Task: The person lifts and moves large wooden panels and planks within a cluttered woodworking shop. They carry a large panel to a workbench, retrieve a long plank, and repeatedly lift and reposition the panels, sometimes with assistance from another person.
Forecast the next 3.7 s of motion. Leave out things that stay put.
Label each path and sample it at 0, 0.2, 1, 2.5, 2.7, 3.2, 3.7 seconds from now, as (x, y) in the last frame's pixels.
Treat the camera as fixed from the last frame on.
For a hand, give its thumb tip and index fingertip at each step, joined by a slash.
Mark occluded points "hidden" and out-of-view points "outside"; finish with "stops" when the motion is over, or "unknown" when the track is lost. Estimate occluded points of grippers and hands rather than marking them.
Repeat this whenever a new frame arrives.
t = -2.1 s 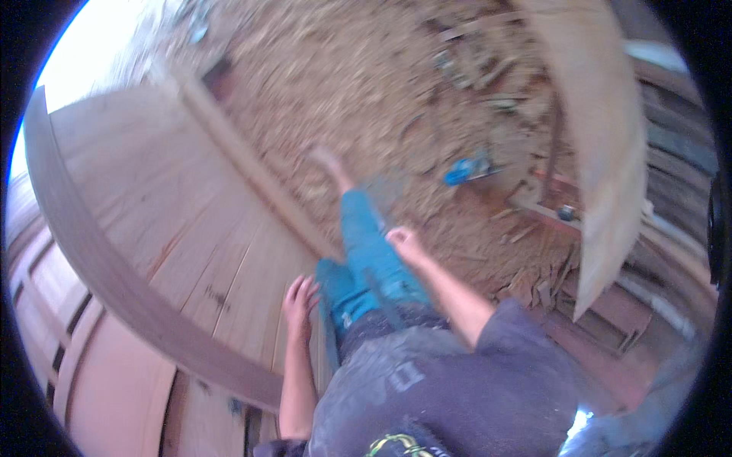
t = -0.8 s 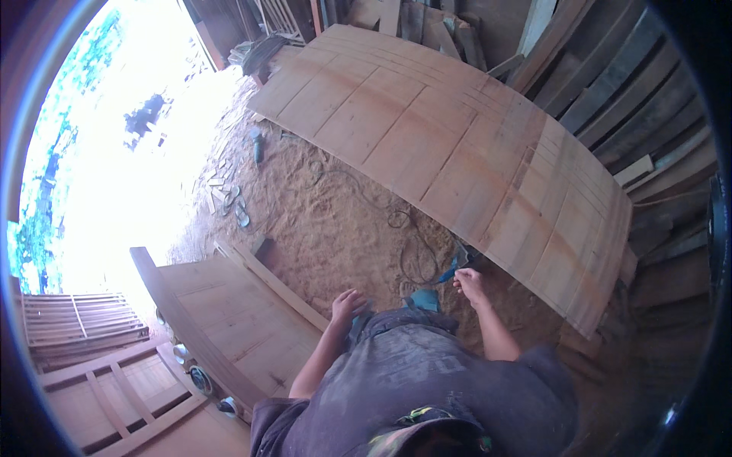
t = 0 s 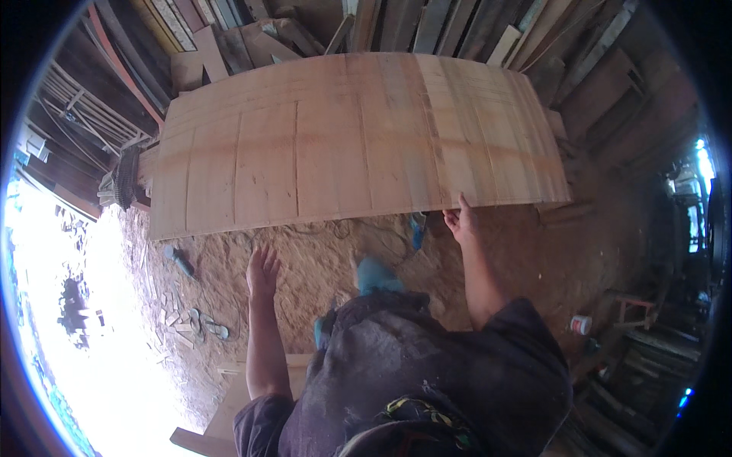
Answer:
large grooved wooden panel: (360, 137) (349, 134) (363, 151) (309, 116) (321, 63) (311, 37) (284, 18)
left hand: (256, 251)/(260, 247) (251, 232)/(256, 230) (244, 220)/(250, 217) (97, 181)/(113, 171) (91, 115)/(105, 121) outside outside
right hand: (460, 193)/(453, 200) (467, 188)/(461, 188) (463, 199)/(463, 200) (583, 122)/(544, 141) (583, 49)/(555, 86) outside/(510, 2) (255, 90)/(275, 70)

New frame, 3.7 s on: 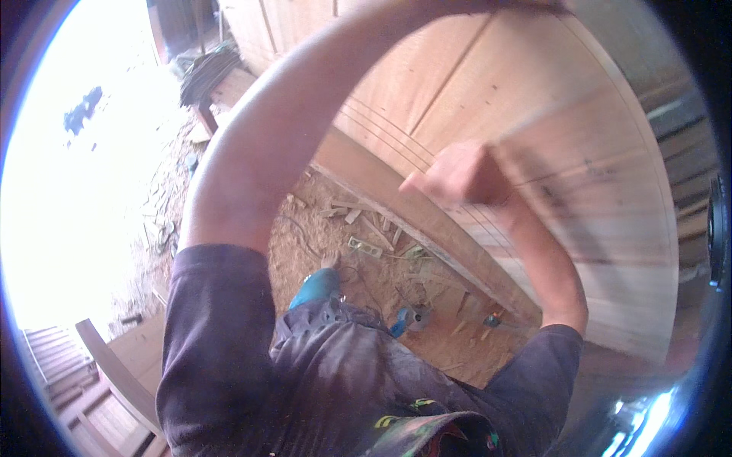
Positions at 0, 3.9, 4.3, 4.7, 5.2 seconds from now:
large grooved wooden panel: (492, 109) (455, 159) (479, 159) (463, 180) (303, 278)
left hand: (575, 15)/(533, 4) outside outside outside (177, 129)/(189, 146)

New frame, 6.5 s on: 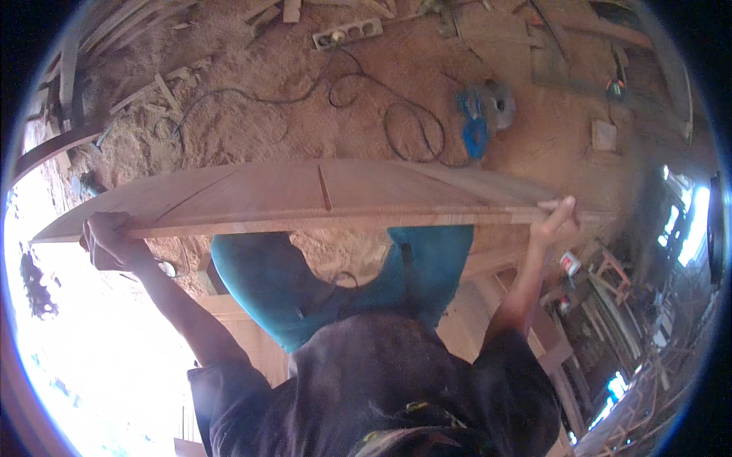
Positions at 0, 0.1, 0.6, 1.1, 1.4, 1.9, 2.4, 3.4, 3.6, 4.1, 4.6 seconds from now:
large grooved wooden panel: (337, 192) (334, 188) (269, 212) (310, 177) (315, 190) (346, 187) (412, 231) (467, 208) (457, 215) (452, 222) (410, 225)
left hand: (98, 220)/(117, 218) (99, 216)/(119, 215) (156, 243)/(144, 231) (383, 369)/(383, 359) (414, 364)/(412, 351) (474, 352)/(474, 344) (544, 232)/(516, 229) (563, 210)/(535, 214) (555, 222)/(531, 224) (539, 237)/(516, 244) (531, 237)/(512, 241)
right hand: (570, 198)/(546, 204) (567, 199)/(545, 204) (515, 216)/(519, 199) (515, 193)/(502, 162) (520, 197)/(499, 166) (547, 192)/(529, 164) (554, 221)/(539, 201) (564, 219)/(557, 202) (560, 224)/(550, 213) (578, 229)/(566, 219) (610, 119)/(605, 118)

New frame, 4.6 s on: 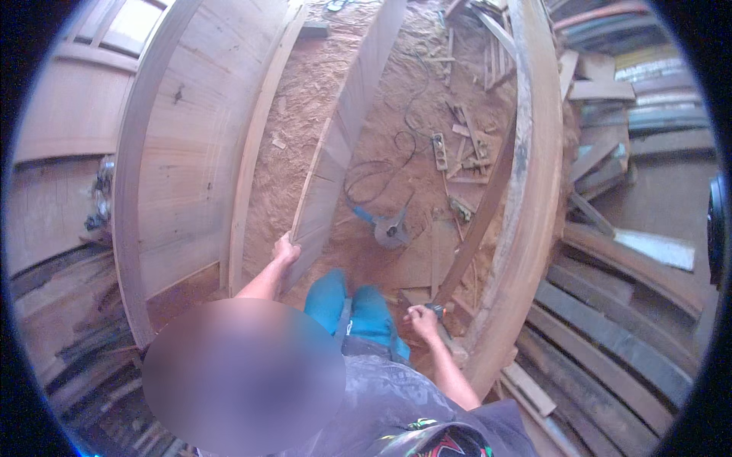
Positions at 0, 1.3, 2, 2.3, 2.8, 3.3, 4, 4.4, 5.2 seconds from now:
large grooved wooden panel: (340, 137) (358, 99) (363, 98) (366, 86) (368, 81) (351, 78) (281, 106) (245, 107) (207, 108)
left hand: (298, 246)/(293, 231) (329, 220)/(329, 201) (341, 245)/(322, 253) (327, 203)/(342, 212) (335, 208)/(343, 213) (311, 217)/(318, 224) (238, 260)/(248, 262) (212, 281)/(223, 285) (186, 276)/(199, 283)
right hand: (410, 309)/(408, 310) (466, 217)/(470, 233) (393, 39)/(402, 50) (393, 36)/(401, 45) (403, 28)/(410, 34) (400, 8)/(407, 16) (345, 11)/(356, 17) (294, 22)/(306, 29) (238, 21)/(251, 25)

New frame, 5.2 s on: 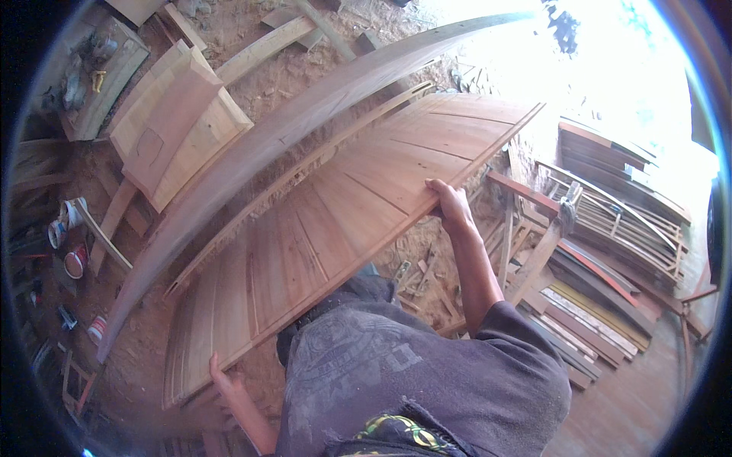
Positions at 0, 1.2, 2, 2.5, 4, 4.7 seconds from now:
large grooved wooden panel: (320, 223) (305, 216) (291, 221) (260, 252) (275, 239) (263, 252)
left hand: (212, 353)/(215, 352) (202, 352)/(206, 349) (199, 337)/(203, 335) (203, 325)/(204, 325) (197, 325)/(199, 324) (195, 335)/(195, 333)
right hand: (431, 182)/(428, 184) (412, 171)/(409, 175) (403, 164)/(402, 169) (406, 160)/(404, 162) (390, 160)/(390, 163) (408, 166)/(405, 168)

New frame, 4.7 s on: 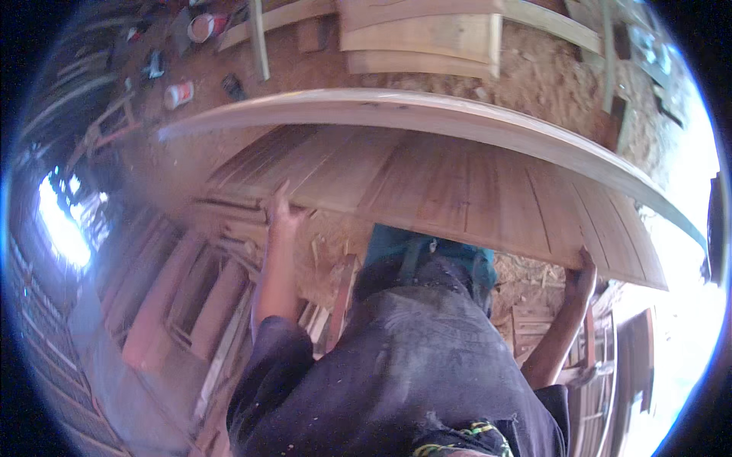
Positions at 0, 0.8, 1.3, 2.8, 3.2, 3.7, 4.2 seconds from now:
large grooved wooden panel: (435, 185) (421, 185) (440, 184) (442, 176) (445, 166) (439, 181) (464, 206)
left hand: (289, 182)/(288, 179) (281, 183)/(280, 182) (276, 182)/(275, 182) (272, 163)/(269, 165) (279, 158)/(280, 161) (277, 175)/(274, 175) (281, 194)/(281, 194)
right hand: (584, 249)/(579, 245) (587, 263)/(583, 263) (588, 258)/(582, 254) (597, 235)/(593, 232) (594, 219)/(591, 217) (584, 253)/(580, 250) (570, 262)/(564, 262)

